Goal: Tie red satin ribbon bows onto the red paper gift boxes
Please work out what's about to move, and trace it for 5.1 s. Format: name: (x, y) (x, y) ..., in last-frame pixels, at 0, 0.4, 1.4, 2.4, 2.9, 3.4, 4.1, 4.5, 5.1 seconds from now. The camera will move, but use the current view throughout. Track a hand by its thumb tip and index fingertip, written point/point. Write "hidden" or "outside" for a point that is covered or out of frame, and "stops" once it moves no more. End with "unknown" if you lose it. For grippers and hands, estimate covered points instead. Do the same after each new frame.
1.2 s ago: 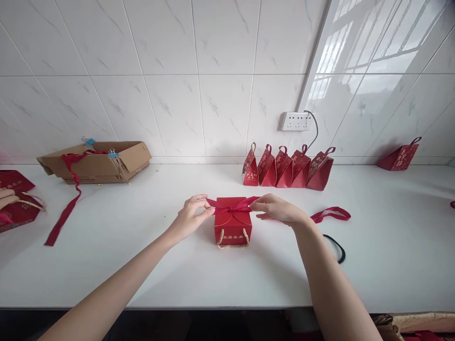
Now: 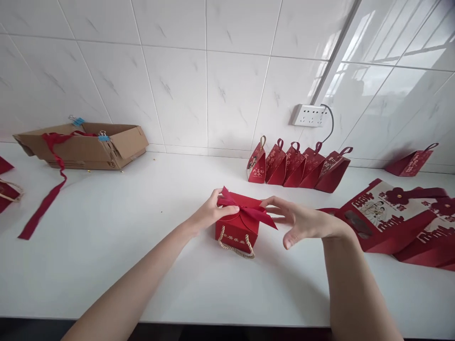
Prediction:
red gift box with rope handles: (238, 225) (236, 233) (240, 241) (243, 263) (242, 250) (242, 249) (234, 233) stops
red satin ribbon: (244, 209) (239, 214) (248, 223) (251, 238) (248, 228) (246, 226) (233, 214) stops
left hand: (240, 207)/(232, 196) (240, 217)/(238, 208) (247, 224)/(240, 216) (252, 243)/(254, 218) (248, 229)/(243, 221) (250, 228)/(243, 221) (218, 195)/(217, 203) (219, 218)/(217, 228) (214, 221)/(204, 223)
right hand: (278, 244)/(259, 212) (250, 206)/(255, 216) (245, 195)/(256, 207) (235, 213)/(243, 219) (243, 200)/(252, 210) (262, 220)/(279, 235) (251, 225)/(266, 235) (252, 218)/(263, 231) (253, 217)/(262, 227)

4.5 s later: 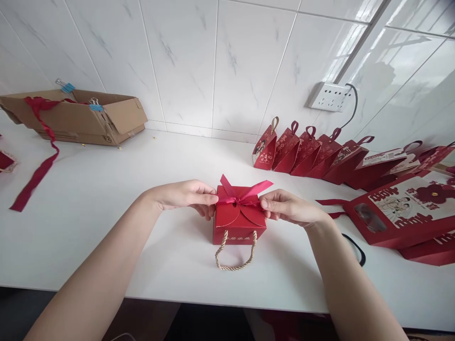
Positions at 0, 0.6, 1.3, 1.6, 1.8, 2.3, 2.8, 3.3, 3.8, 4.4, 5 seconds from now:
red satin ribbon: (239, 199) (238, 200) (236, 199) (247, 197) (247, 197) (246, 198) (247, 197) (247, 199) (246, 194) stops
left hand: (223, 200)/(220, 211) (218, 203)/(206, 205) (217, 173)/(213, 188) (240, 196)/(238, 200) (241, 198)/(238, 203) (243, 201)/(237, 205) (242, 201)/(238, 197) (242, 200)/(243, 200) (241, 201)/(240, 202) (241, 200)/(240, 201) (242, 204)/(243, 202)
right hand: (259, 203)/(269, 218) (261, 202)/(268, 213) (292, 188)/(275, 200) (262, 182)/(265, 194) (257, 178)/(258, 190) (254, 177)/(253, 188) (271, 173)/(268, 180) (263, 205)/(269, 206) (253, 193)/(266, 199) (258, 196)/(270, 201) (252, 195)/(259, 209)

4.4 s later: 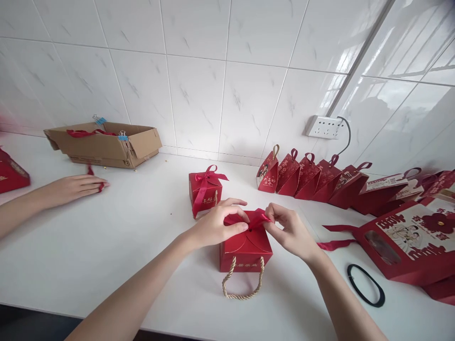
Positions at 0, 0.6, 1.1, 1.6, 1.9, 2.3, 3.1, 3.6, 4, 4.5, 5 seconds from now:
red gift box with rope handles: (245, 245) (247, 247) (249, 248) (244, 245) (245, 244) (245, 243) (244, 243) (248, 216) (245, 232) (243, 232) (246, 239)
red satin ribbon: (253, 219) (255, 219) (256, 221) (253, 220) (246, 222) (246, 220) (244, 221) (256, 197) (246, 212) (250, 210) (259, 216)
small red gift box with rope handles: (205, 191) (205, 191) (205, 191) (205, 191) (205, 191) (205, 191) (205, 182) (206, 181) (216, 189) stops
red satin ribbon: (207, 176) (207, 176) (207, 176) (207, 176) (207, 176) (207, 176) (210, 177) (209, 169) (219, 176) stops
left hand: (248, 225)/(247, 226) (250, 229)/(251, 227) (252, 229)/(252, 227) (248, 224)/(248, 226) (229, 196)/(230, 198) (230, 221)/(218, 236) (207, 197)/(186, 164) (211, 195)/(192, 168) (208, 192)/(203, 174) (245, 208)/(229, 195) (256, 219)/(249, 211)
right hand: (264, 220)/(276, 226) (259, 220)/(267, 234) unknown

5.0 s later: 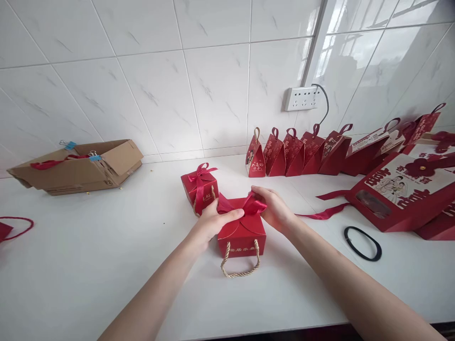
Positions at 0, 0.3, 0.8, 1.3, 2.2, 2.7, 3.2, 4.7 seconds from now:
red satin ribbon: (248, 206) (245, 209) (247, 207) (247, 211) (246, 208) (243, 209) (245, 208) (239, 212)
left hand: (244, 210)/(239, 203) (246, 213)/(238, 202) (243, 210)/(238, 203) (243, 210)/(238, 202) (242, 210)/(237, 203) (242, 209)/(238, 204) (243, 210)/(238, 204) (222, 209)/(215, 232)
right hand: (250, 187)/(254, 199) (257, 182)/(261, 190) (256, 212)/(260, 208) (261, 225)/(268, 223) (255, 203)/(254, 207) (254, 205)/(264, 221) (255, 201)/(264, 211) (253, 205)/(263, 220)

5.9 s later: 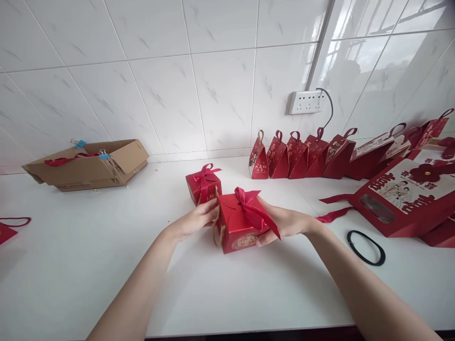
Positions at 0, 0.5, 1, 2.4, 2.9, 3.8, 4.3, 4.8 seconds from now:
red gift box with rope handles: (240, 224) (237, 191) (228, 215) hidden hidden hidden hidden hidden
red satin ribbon: (249, 206) (236, 188) (227, 216) hidden hidden hidden hidden hidden
small red gift box with rope handles: (204, 188) (204, 188) (204, 188) (204, 188) (204, 188) (213, 190) (230, 198) (231, 199)
red satin ribbon: (205, 175) (205, 175) (205, 175) hidden hidden (214, 185) (230, 193) (231, 189)
left hand: (226, 207)/(233, 201) (216, 192)/(230, 182) (212, 190)/(235, 197) unknown
right hand: (260, 248)/(239, 206) (233, 220)/(254, 179) (250, 212)/(247, 204) unknown

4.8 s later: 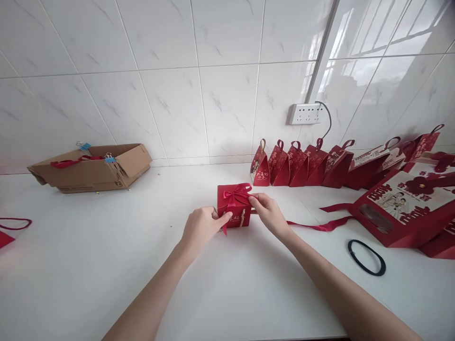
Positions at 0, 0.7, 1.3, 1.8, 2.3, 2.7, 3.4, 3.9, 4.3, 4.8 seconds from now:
small red gift box with rope handles: (234, 207) (241, 215) (239, 218) (240, 223) (239, 231) (236, 233) (231, 233) stops
red satin ribbon: (235, 197) (240, 196) (240, 198) (238, 203) (238, 212) (235, 212) (233, 211) (233, 213) (233, 213) (234, 222)
left hand: (231, 215)/(215, 227) (186, 196)/(181, 203) (174, 196)/(179, 194) (236, 220)/(240, 208) (235, 217)/(233, 222) (186, 196)/(175, 213) (144, 189)/(147, 203) (145, 186)/(149, 188) (148, 185)/(151, 188) (174, 186)/(185, 202)
right hand: (249, 197)/(246, 204) (276, 187)/(281, 192) (298, 176)/(286, 189) (246, 208)/(239, 206) (242, 216)/(234, 202) (266, 189)/(267, 191) (265, 189)/(269, 193) (269, 189)/(272, 196) (272, 188)/(275, 197) (261, 195)/(258, 196)

